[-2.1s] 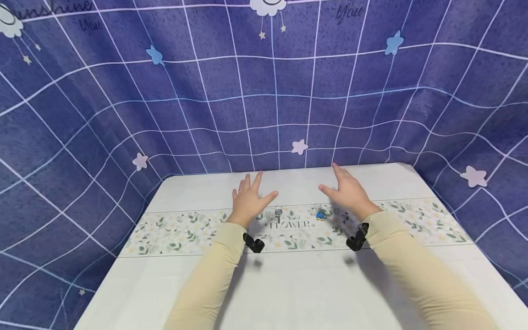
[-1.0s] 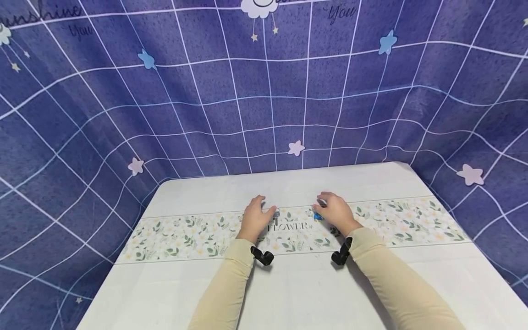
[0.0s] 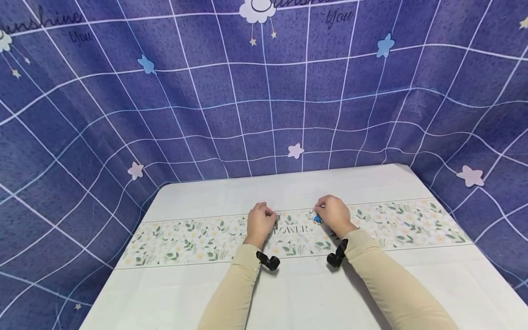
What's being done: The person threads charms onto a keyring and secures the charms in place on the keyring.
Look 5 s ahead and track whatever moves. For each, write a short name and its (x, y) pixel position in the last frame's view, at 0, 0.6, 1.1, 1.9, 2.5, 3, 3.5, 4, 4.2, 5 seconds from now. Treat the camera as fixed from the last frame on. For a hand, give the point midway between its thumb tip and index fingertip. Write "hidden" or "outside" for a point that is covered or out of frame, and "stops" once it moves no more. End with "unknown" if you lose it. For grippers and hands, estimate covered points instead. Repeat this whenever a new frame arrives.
silver key with small ring: (276, 220) (276, 220) (275, 217) (279, 210) (284, 206) (287, 205) (290, 205) (292, 207) stops
blue charm on keyring: (318, 218) (317, 216) (314, 214) (310, 206) (307, 201) (307, 201) (306, 201) (305, 202) (304, 202) (301, 205)
left hand: (269, 216) (268, 214) (269, 211) (273, 206) (275, 203) (279, 201) (280, 200) (282, 200) stops
right hand: (310, 209) (309, 203) (307, 201) (304, 197) (302, 194) (301, 194) (301, 193) (301, 194) (301, 194) (296, 198)

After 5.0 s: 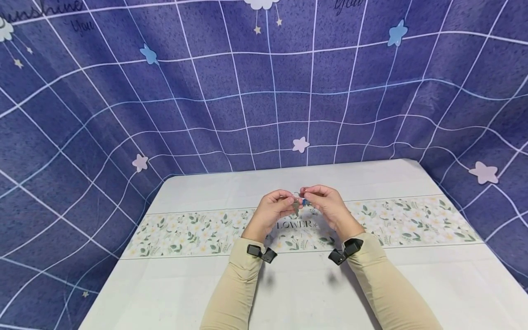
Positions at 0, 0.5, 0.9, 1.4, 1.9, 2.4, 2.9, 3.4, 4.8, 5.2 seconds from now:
blue charm on keyring: (304, 201) (304, 204) (303, 205) (303, 206) (304, 210) (308, 214) (308, 215) (306, 213) (304, 207) (303, 207)
right hand: (300, 193) (297, 196) (297, 198) (296, 200) (296, 202) (295, 206) (295, 206) (295, 205) (295, 196) (296, 196)

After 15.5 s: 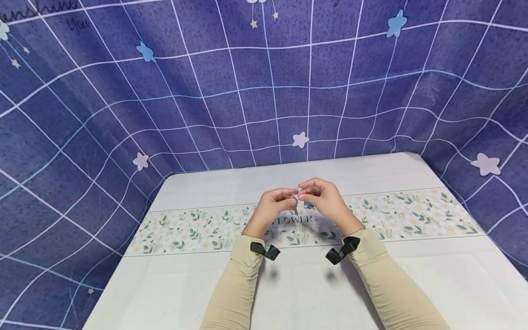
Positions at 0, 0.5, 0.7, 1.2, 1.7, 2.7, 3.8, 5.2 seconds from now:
blue charm on keyring: (309, 205) (309, 205) (308, 205) (310, 204) (312, 203) (317, 204) (316, 198) (311, 198)
left hand: (291, 196) (291, 196) (291, 196) (292, 197) (289, 197) (283, 197) (281, 199) (279, 204)
right hand: (294, 192) (294, 192) (294, 192) (296, 190) (297, 190) (300, 198) stops

